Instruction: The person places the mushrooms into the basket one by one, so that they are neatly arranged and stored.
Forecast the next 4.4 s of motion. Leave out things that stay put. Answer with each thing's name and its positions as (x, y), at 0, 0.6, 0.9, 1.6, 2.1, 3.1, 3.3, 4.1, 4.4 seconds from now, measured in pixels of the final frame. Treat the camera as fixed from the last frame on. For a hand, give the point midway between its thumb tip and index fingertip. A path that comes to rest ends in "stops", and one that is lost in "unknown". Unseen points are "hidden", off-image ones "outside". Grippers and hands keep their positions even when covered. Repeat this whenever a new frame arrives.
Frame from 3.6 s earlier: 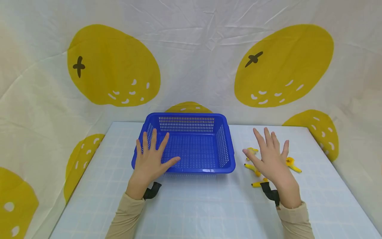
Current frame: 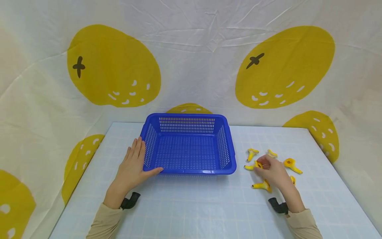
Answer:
yellow chanterelle mushroom: (254, 167) (252, 160) (253, 156) (249, 143) (243, 135) (212, 122) (206, 121) (181, 124) (176, 128)
right hand: (257, 167) (255, 155) (255, 150) (248, 138) (240, 130) (208, 118) (201, 117) (176, 120) (171, 124)

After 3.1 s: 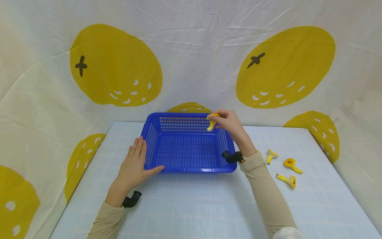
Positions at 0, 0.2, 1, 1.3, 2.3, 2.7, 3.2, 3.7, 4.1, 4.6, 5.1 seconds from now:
yellow chanterelle mushroom: (213, 121) (206, 121) (182, 124) (176, 127) (176, 138) stops
right hand: (208, 117) (201, 117) (176, 119) (171, 123) (174, 136) (174, 138) (174, 138) (173, 138) (173, 138) (172, 138) (173, 130)

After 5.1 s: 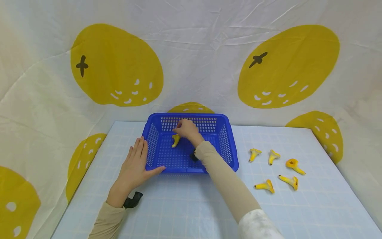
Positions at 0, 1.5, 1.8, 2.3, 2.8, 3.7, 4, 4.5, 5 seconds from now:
right hand: (174, 130) (220, 120) (243, 124) (259, 137) (256, 146) (255, 153) (255, 153) (256, 150) (257, 146)

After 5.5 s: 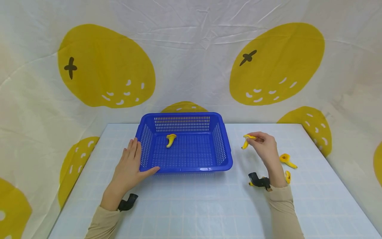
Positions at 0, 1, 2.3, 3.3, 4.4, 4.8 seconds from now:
yellow chanterelle mushroom: (247, 141) (232, 129) (196, 113) (182, 125) (185, 138) (185, 139)
right hand: (249, 137) (232, 124) (193, 110) (180, 122) (184, 137) (184, 138)

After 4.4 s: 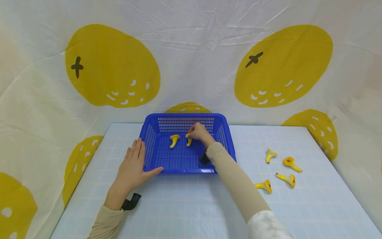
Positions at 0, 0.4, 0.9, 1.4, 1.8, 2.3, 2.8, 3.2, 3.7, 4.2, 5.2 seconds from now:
right hand: (188, 137) (188, 139) (187, 139) (187, 140) (187, 139) (186, 138) (186, 129) (188, 122) (203, 119) (229, 118) (274, 140)

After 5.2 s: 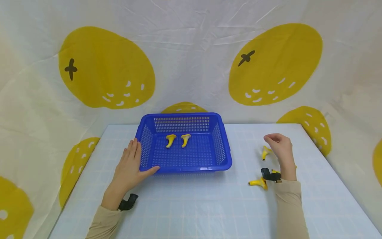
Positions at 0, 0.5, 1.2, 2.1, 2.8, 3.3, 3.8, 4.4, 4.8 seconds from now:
yellow chanterelle mushroom: (266, 153) (266, 153) (264, 153) (268, 151) (269, 144) (263, 140) (253, 134) (242, 124) (232, 118)
right hand: (268, 137) (268, 147) (268, 151) (270, 148) (270, 139) (264, 136) (254, 130) (243, 120) (232, 114)

